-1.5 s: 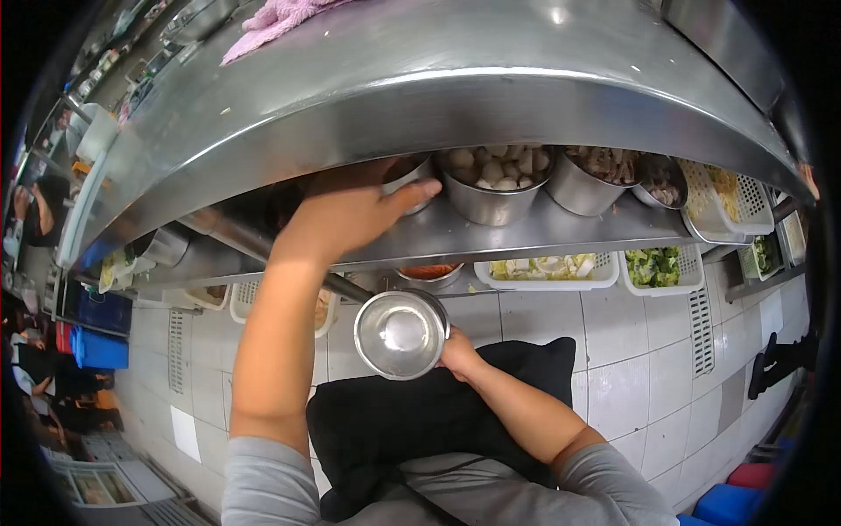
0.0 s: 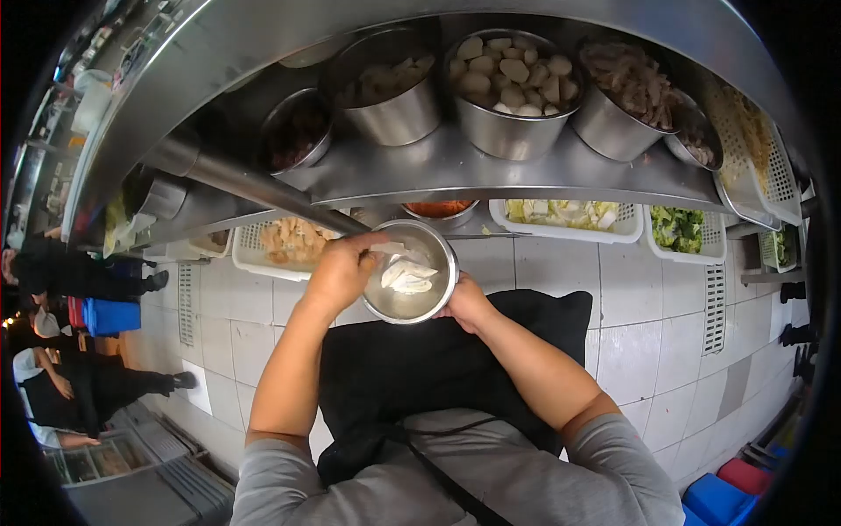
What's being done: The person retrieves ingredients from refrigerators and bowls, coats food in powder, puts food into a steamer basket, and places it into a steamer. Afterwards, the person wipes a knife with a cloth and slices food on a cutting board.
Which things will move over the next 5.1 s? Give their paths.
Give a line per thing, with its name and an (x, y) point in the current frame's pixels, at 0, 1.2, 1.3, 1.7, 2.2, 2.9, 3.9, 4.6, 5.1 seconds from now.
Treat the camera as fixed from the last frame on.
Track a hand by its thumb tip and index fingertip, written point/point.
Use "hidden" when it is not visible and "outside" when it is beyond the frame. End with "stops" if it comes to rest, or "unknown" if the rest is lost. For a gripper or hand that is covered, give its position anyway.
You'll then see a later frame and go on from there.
steel bowl for white food pieces: (409, 271) (401, 277) (399, 279) (399, 283) (395, 288) (397, 283) (58, 353) hidden hidden
steel bowl for dumplings: hidden hidden hidden hidden hidden hidden (176, 365) outside (109, 519)
white food slices: (407, 274) (402, 272) (400, 273) (397, 277) (395, 281) (403, 284) (58, 361) hidden hidden
white fish ball pieces: hidden hidden hidden hidden (548, 79) (377, 269) (67, 379) hidden hidden
left hand: (378, 253)/(386, 236) (378, 105)/(369, 86) (432, 53)/(416, 21) (559, 79)/(555, 55) (564, 90)/(554, 81) (384, 270)/(382, 253) (55, 381)/(62, 384) outside unknown
right hand: (433, 272)/(426, 275) (429, 277)/(424, 273) (427, 277)/(424, 273) (426, 280)/(421, 273) (426, 280)/(417, 275) (414, 280)/(411, 281) (174, 349)/(195, 339) outside/(144, 522) unknown

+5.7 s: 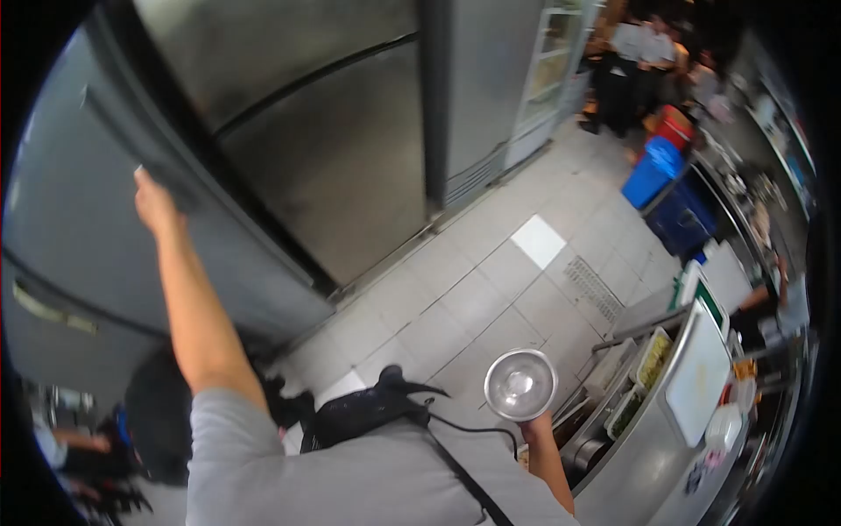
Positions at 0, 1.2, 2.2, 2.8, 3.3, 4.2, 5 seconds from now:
steel bowl for dumplings: (520, 384) (467, 378) (355, 332) (356, 341) (351, 343) (332, 338) (271, 326)
gray freezer door: (125, 204) (89, 428) (222, 345) stops
left hand: (143, 164)/(156, 169) (115, 479)/(105, 489) (199, 285)/(196, 284) (195, 277)/(190, 276) (194, 274)/(188, 271) (196, 283)/(189, 277) (203, 282)/(205, 282)
right hand: (529, 391)/(523, 387) (477, 382)/(471, 379) (357, 336)/(353, 334) (359, 342)/(357, 341) (354, 342)/(354, 340) (333, 334)/(337, 331) (277, 326)/(285, 324)

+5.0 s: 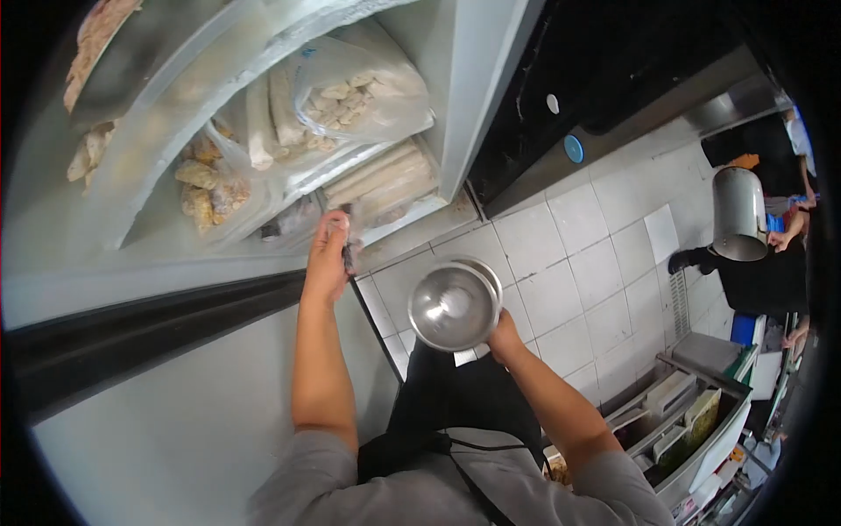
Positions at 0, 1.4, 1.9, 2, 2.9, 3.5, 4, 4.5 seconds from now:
steel bowl for dumplings: (453, 305) (620, 353) (610, 372) (613, 376) (554, 394) (286, 425) (173, 436) (158, 477)
gray freezer door: (197, 414) (141, 470) (103, 483) hidden hidden hidden hidden hidden
four pink dumplings: (348, 239) (617, 353) (607, 371) (610, 373) (551, 393) (286, 425) (174, 437) (159, 478)
left hand: (344, 220)/(345, 217) outside (348, 505)/(354, 482) outside/(363, 518) (298, 466)/(287, 458) (249, 504)/(237, 491) (315, 513)/(319, 513) (251, 517)/(257, 518)
right hand: (471, 313)/(474, 303) (627, 364)/(618, 360) (620, 378)/(611, 374) (625, 378)/(614, 376) (559, 408)/(547, 404) (299, 432)/(299, 430) (174, 435)/(179, 435) (154, 474)/(159, 474)

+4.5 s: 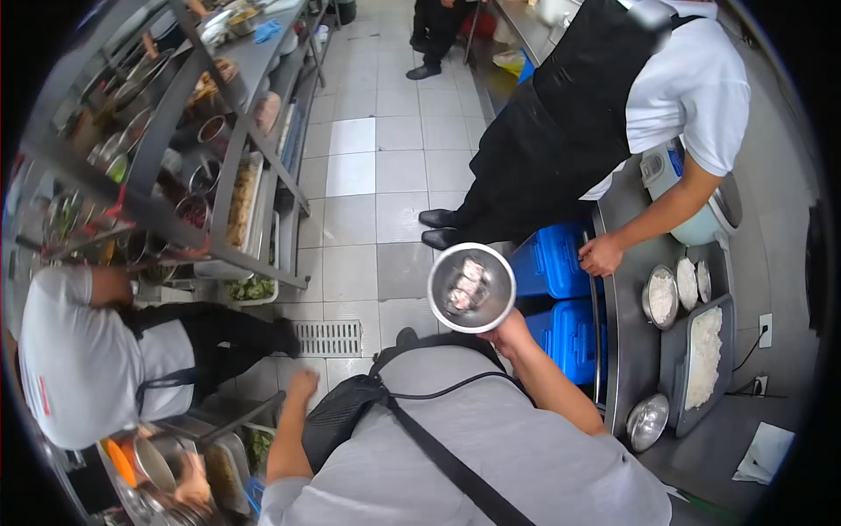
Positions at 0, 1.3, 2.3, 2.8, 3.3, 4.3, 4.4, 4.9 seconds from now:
steel bowl for dumplings: (472, 288) (356, 36) outside outside outside outside stops
four pink dumplings: (467, 285) hidden outside outside outside outside stops
left hand: (315, 363)/(309, 364) (358, 25)/(363, 20) outside outside outside outside outside outside
right hand: (486, 296)/(477, 296) (365, 37)/(361, 41) outside outside outside outside stops

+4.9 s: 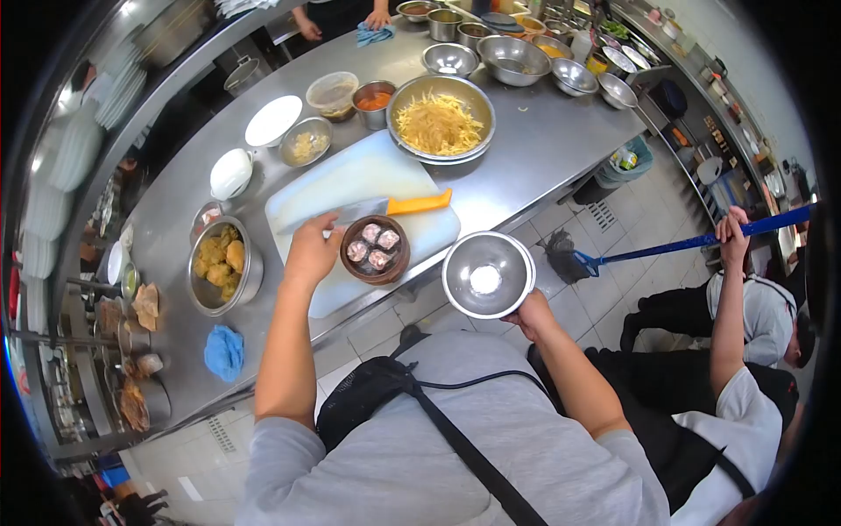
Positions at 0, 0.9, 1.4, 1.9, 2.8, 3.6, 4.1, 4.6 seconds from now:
steel bowl for white food pieces: hidden hidden hidden hidden (578, 99) (580, 119) hidden hidden
steel bowl for dumplings: (488, 275) (542, 282) (612, 214) (600, 127) (562, 71) stops
steel bowl of raw meat slices: hidden hidden hidden (612, 168) (590, 113) (571, 121) (411, 48) (353, 73)
four pink dumplings: (373, 246) (428, 222) (526, 157) (523, 164) stops
bamboo steamer basket: (374, 250) (424, 229) (519, 165) stops
left hand: (344, 229)/(337, 218) (404, 210)/(405, 211) (522, 145)/(513, 143) (583, 108)/(578, 104) (576, 76)/(566, 72) (543, 107)/(541, 105) (402, 53)/(398, 51) (362, 67)/(353, 65)
right hand: (509, 280)/(499, 282) (554, 293)/(545, 292) (626, 224)/(617, 224) (611, 175)/(602, 178) (600, 131)/(588, 128) (603, 124)/(588, 127) (618, 128)/(600, 132) (612, 143)/(595, 150)

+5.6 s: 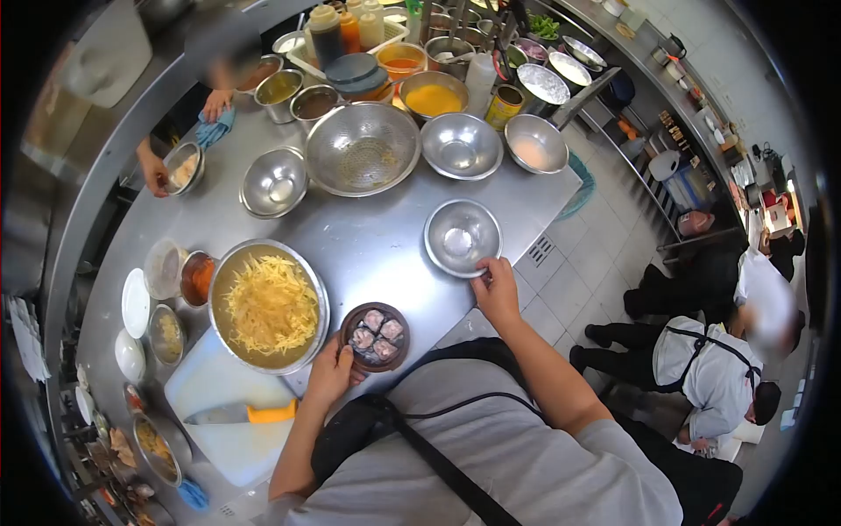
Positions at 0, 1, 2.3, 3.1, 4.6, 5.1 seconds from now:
steel bowl for dumplings: (463, 238) (482, 208) (482, 208) hidden hidden hidden
four pink dumplings: (376, 335) (619, 176) (613, 38) outside outside outside
bamboo steamer basket: (374, 337) (612, 178) (609, 41) outside outside outside
left hand: (350, 343)/(350, 330) (621, 162)/(609, 159) (616, 33)/(610, 34) outside outside outside
right hand: (475, 275)/(479, 258) (627, 317)/(627, 319) (653, 137)/(654, 139) outside outside outside

